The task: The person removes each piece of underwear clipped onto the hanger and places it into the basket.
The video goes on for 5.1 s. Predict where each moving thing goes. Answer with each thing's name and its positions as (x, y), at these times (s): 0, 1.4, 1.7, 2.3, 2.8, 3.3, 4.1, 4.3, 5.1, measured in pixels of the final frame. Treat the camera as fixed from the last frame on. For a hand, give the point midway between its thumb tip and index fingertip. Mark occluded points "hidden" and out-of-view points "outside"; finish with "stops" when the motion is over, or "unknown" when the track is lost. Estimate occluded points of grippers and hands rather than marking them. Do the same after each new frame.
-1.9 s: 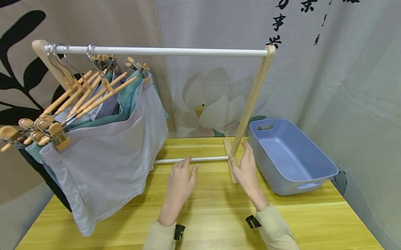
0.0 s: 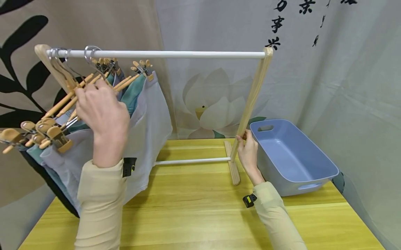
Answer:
light gray underwear: (138, 142) (146, 154) (151, 158) (161, 161) (168, 165) (175, 174) (186, 179) (189, 181) (195, 189)
wooden clip hanger: (110, 94) (125, 107) (131, 112) (145, 119) (155, 127) (165, 135) (181, 144) (186, 146) (192, 151)
left hand: (103, 94) (120, 102) (127, 107) (141, 114) (151, 122) (161, 131) (177, 140) (181, 142) (189, 146)
right hand: (234, 133) (234, 133) (235, 133) (235, 133) (237, 134) (241, 132) (240, 121) (237, 121) (240, 129)

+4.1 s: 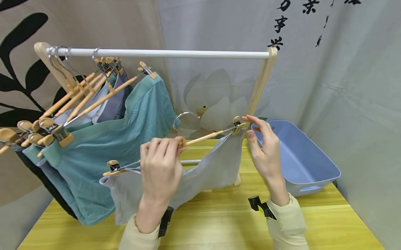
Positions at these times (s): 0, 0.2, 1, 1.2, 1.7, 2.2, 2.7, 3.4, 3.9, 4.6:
light gray underwear: (188, 181) (191, 183) (197, 191) (197, 193) (197, 193) (200, 194) (189, 222) (188, 226) (188, 227) (176, 219)
wooden clip hanger: (183, 144) (187, 147) (194, 152) (196, 152) (197, 151) (199, 151) (201, 152) (207, 153) (208, 156) (215, 154)
left hand: (179, 141) (183, 143) (191, 147) (191, 147) (193, 147) (195, 148) (198, 148) (202, 150) (205, 153) (171, 150)
right hand: (243, 122) (240, 122) (243, 130) (244, 131) (246, 131) (247, 130) (247, 130) (217, 144) (215, 154) (221, 151)

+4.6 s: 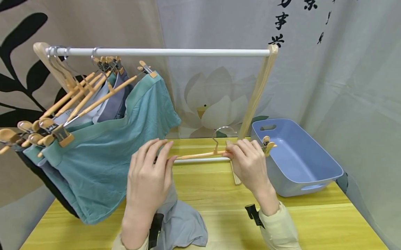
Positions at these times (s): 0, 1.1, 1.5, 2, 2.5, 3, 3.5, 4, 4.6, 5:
light gray underwear: (177, 219) (177, 216) (177, 216) (176, 216) (177, 217) (177, 217) (184, 219) (184, 219) (184, 219) (187, 228)
wooden clip hanger: (215, 153) (220, 152) (219, 152) (219, 152) (220, 153) (220, 152) (221, 152) (214, 155) (204, 156) (197, 153)
left hand: (171, 149) (166, 157) (167, 158) (167, 159) (167, 160) (166, 160) (167, 157) (184, 152) (192, 157) (185, 156)
right hand: (221, 150) (226, 149) (226, 150) (226, 149) (227, 150) (227, 150) (228, 150) (220, 154) (206, 162) (171, 202)

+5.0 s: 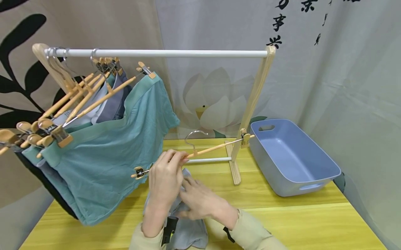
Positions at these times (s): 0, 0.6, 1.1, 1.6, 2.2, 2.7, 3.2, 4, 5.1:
light gray underwear: (187, 228) (189, 221) (210, 183) (275, 134) (283, 152) (288, 163) stops
wooden clip hanger: (195, 153) (191, 154) (186, 152) (186, 153) (186, 153) (187, 153) (187, 154) (188, 153) (186, 148)
left hand: (184, 156) (179, 156) (174, 155) (175, 156) (175, 156) (175, 156) (176, 156) (177, 156) (175, 151)
right hand: (170, 203) (173, 212) (212, 175) (287, 131) (296, 136) (277, 133) (259, 130) (241, 119) (237, 122)

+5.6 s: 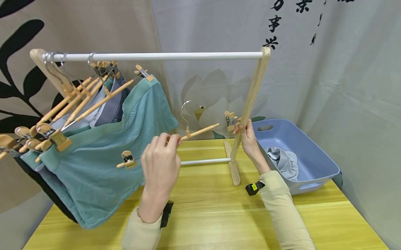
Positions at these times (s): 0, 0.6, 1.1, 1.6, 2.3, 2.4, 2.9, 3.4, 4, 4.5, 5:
wooden clip hanger: (189, 136) (193, 115) (201, 99) (206, 89) (217, 87) (219, 88) (227, 95) stops
left hand: (175, 138) (179, 117) (186, 102) (191, 92) (201, 94) (202, 96) (215, 101) (234, 119) (216, 133) (179, 116) (129, 92)

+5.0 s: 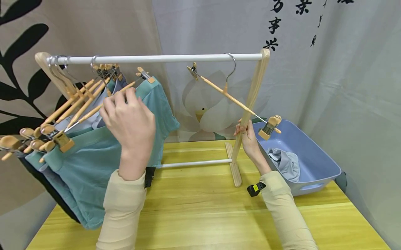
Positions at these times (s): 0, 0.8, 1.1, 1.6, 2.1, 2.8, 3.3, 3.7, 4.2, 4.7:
teal underwear: (108, 157) (108, 157) (108, 157) (142, 141) (143, 138) (149, 139) (155, 145) (161, 150) (166, 156) (174, 163)
wooden clip hanger: (107, 101) (111, 98) (111, 98) (116, 99) (116, 95) (129, 97) (145, 105) (154, 110) (166, 116) (176, 126)
left hand: (131, 94) (99, 90) (105, 95) (109, 98) (112, 90) (124, 94) (140, 103) (150, 108) (161, 114) (171, 122)

